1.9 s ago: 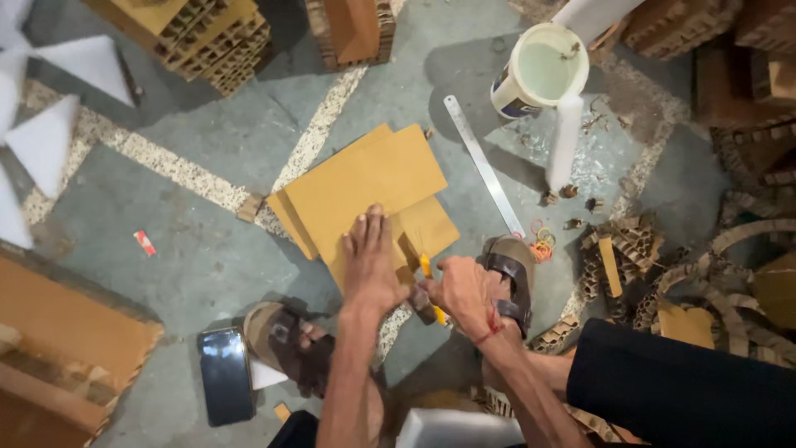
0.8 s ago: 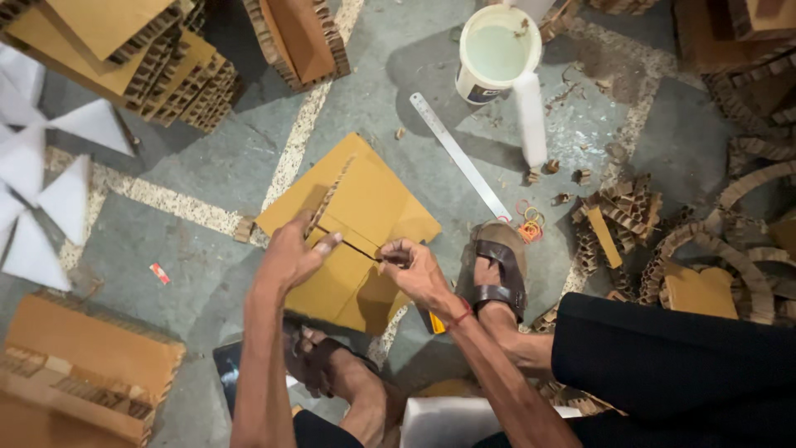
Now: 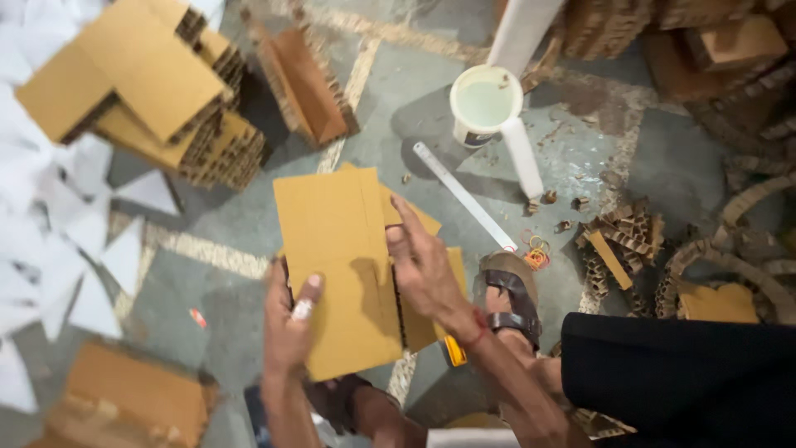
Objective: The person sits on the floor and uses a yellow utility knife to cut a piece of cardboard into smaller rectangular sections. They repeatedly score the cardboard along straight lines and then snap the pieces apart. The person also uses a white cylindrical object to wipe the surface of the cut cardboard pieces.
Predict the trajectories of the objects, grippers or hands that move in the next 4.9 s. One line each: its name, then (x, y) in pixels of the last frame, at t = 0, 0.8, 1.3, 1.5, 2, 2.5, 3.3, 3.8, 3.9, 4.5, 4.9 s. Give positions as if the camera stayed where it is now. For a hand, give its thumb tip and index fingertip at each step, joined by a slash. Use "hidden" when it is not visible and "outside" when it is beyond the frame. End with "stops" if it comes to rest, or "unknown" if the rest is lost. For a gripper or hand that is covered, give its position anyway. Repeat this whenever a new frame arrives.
L-shaped honeycomb cardboard piece: (342, 271) (372, 277) (379, 277) (371, 275) (375, 275) (356, 267) (359, 269) (369, 268) (362, 279) (350, 254) (357, 256)
narrow cardboard strip: hidden hidden hidden (409, 191) (428, 186) (538, 309) hidden hidden hidden hidden hidden
left hand: (316, 275)/(306, 245) (349, 277)/(343, 252) (368, 275)/(357, 255) (354, 273)/(341, 250) (358, 274)/(350, 257) (329, 273)/(323, 252) (368, 319)/(379, 291) (377, 337)/(379, 308) (369, 344)/(371, 315) (365, 309)/(364, 282) (377, 312)/(374, 285)
right hand: (390, 229)/(396, 198) (412, 201)/(388, 190) (416, 184)/(399, 195) (425, 196)/(399, 196) (413, 213)/(405, 228) (489, 218)/(459, 233) (435, 272)/(429, 226) (435, 245)/(432, 229) (479, 202)/(480, 195) (405, 252)/(419, 243) (441, 222)/(437, 223)

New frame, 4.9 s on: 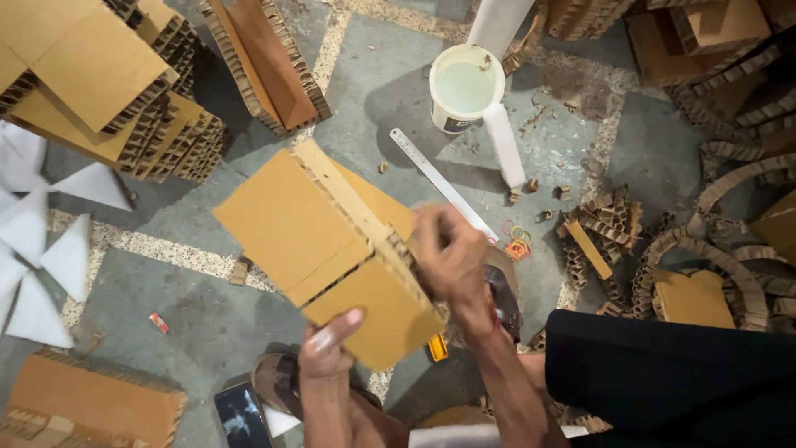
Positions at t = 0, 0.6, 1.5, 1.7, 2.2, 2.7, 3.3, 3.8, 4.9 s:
yellow utility knife: (437, 347) (437, 347) (437, 347) (437, 347) (437, 347) (437, 347) (437, 347) (437, 347) (429, 321)
L-shaped honeycomb cardboard piece: (333, 255) (383, 273) (369, 279) (358, 280) (363, 277) (366, 269) (371, 256) (311, 274) (167, 296)
L-shaped honeycomb cardboard piece: (379, 205) (379, 205) (379, 205) (379, 205) (379, 205) (379, 205) (379, 205) (379, 205) (320, 210)
honeycomb cardboard core strip: (404, 255) (658, 184) stops
short honeycomb cardboard scrap: hidden hidden hidden hidden hidden (388, 255) (439, 302) hidden hidden
left hand: (358, 313)/(354, 283) (371, 321)/(359, 293) (369, 275)/(358, 286) (378, 292)/(356, 289) (390, 317)/(390, 298) (392, 309)/(386, 291) (374, 309)/(341, 243) (281, 308)/(241, 249) (330, 276)/(272, 217)
right hand: (423, 216)/(419, 217) (417, 239)/(420, 188) (401, 247)/(419, 208) (382, 288)/(368, 258) (385, 272)/(384, 259) (410, 272)/(408, 247) (588, 203)/(555, 186) (411, 275)/(398, 260) (403, 303)/(428, 283)

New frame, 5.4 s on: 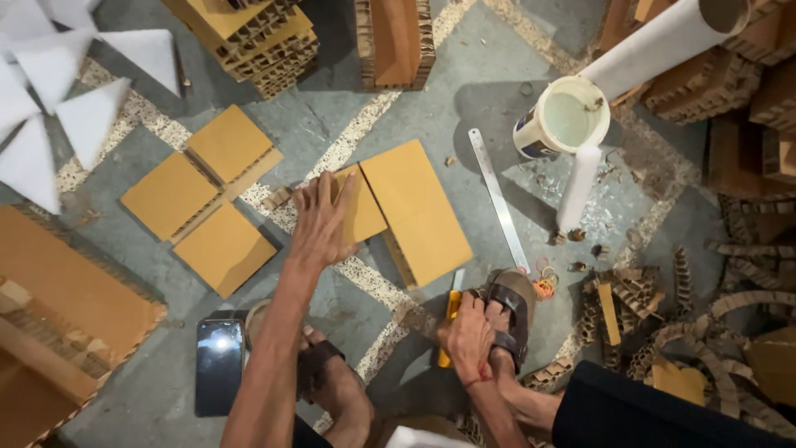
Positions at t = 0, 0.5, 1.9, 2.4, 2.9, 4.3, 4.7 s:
yellow utility knife: (449, 325) (475, 317) (470, 272) (432, 241) (372, 212) (487, 254) (489, 221)
L-shaped honeycomb cardboard piece: (398, 199) (395, 213) (395, 213) (395, 213) (395, 213) (398, 224) (392, 238)
left hand: (356, 252)/(348, 174) (356, 273)/(348, 183) (350, 267)/(355, 192) (372, 266)/(354, 194) (364, 250)/(355, 193) (356, 243)/(332, 227) (369, 278)/(332, 272)
right hand: (446, 322)/(461, 301) (484, 293)/(487, 299) (469, 284)/(463, 257) (436, 254)/(436, 230) (383, 225)/(380, 199) (467, 264)/(475, 265) (474, 230)/(480, 229)

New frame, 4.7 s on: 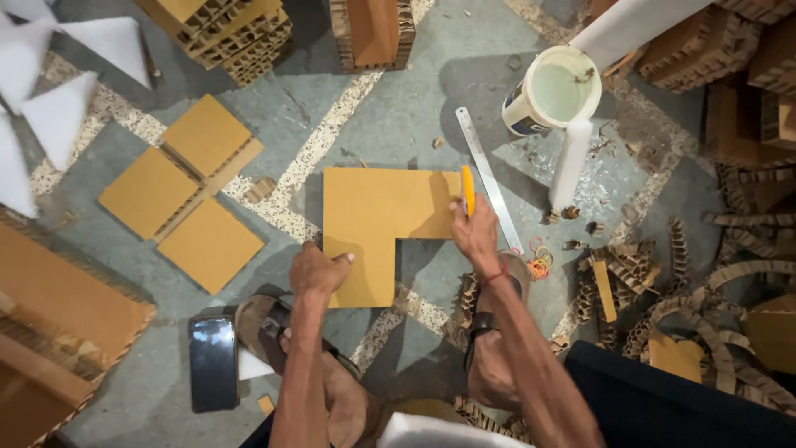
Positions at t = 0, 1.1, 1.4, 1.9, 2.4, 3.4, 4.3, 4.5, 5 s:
yellow utility knife: (468, 190) (402, 266) (484, 218) (446, 262) (401, 210) (364, 190) stops
L-shaped honeycomb cardboard piece: (371, 214) (374, 177) (375, 171) (366, 185) (352, 178) stops
left hand: (351, 256)/(313, 252) (329, 202)/(310, 186) (332, 194)/(313, 177) (319, 186)/(308, 157) (359, 238)/(325, 167) (331, 232)/(337, 167) stops
right hand: (455, 201)/(462, 199) (390, 272)/(399, 263) (451, 214)/(470, 214) (421, 263)/(438, 269) (399, 218)/(403, 195) (366, 197)/(361, 172) stops

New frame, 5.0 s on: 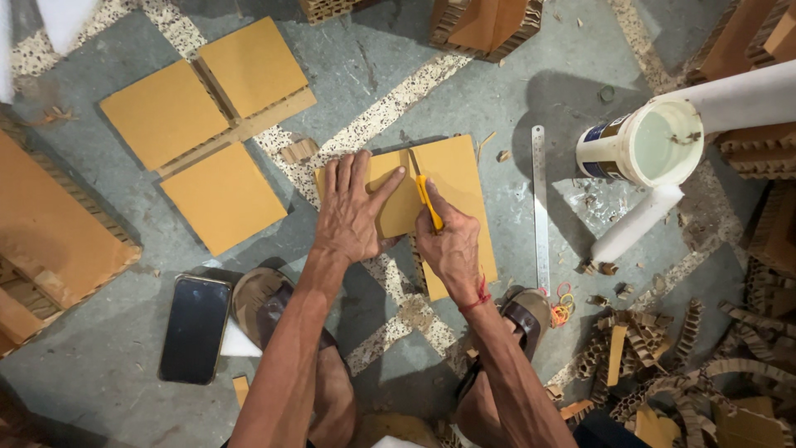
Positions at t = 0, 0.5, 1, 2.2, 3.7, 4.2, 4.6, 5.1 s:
yellow utility knife: (428, 202) (429, 201) (430, 197) (424, 189) (437, 228) (445, 256) (451, 277) (457, 301)
left hand: (374, 230)/(401, 167) (373, 228)/(401, 167) (388, 232)/(402, 165) (399, 231)/(402, 163) (395, 237)/(392, 165) (394, 241)/(392, 165) (392, 244)/(391, 166) (391, 249)/(392, 167)
right hand: (427, 210)/(429, 179) (427, 210)/(428, 179) (429, 202)/(426, 173) (425, 196)/(420, 167) (438, 237)/(433, 210) (447, 263)/(442, 236) (452, 286)/(448, 256) (458, 311)/(454, 277)

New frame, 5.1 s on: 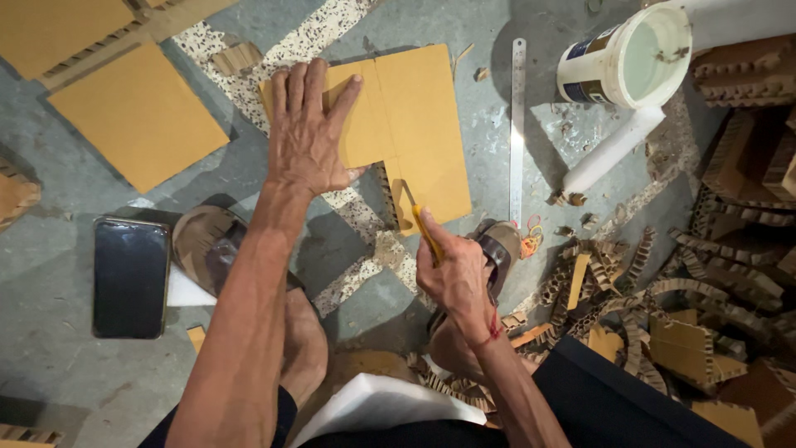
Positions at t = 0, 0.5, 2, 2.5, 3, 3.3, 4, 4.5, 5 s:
yellow utility knife: (427, 231) (432, 259) (392, 109) (388, 92) (414, 195) (422, 246) (420, 267) (466, 180) (415, 172)
L-shaped honeycomb cardboard piece: (396, 112) (396, 112) (396, 112) (396, 112) (396, 112) (396, 112) (396, 112) (385, 125) (356, 127)
left hand: (356, 177)/(355, 78) (355, 177)/(354, 77) (359, 165)/(351, 73) (354, 160)/(354, 72) (356, 172)/(348, 76) (356, 166)/(351, 74) (363, 171)/(351, 78) (408, 218)/(298, 175) (374, 240)/(373, 152)
right hand: (427, 242)/(424, 206) (436, 275)/(428, 238) (391, 117)/(391, 80) (394, 105)/(385, 72) (421, 208)/(408, 179) (425, 263)/(424, 226) (416, 275)/(423, 255) (451, 180)/(465, 162) (409, 180)/(428, 146)

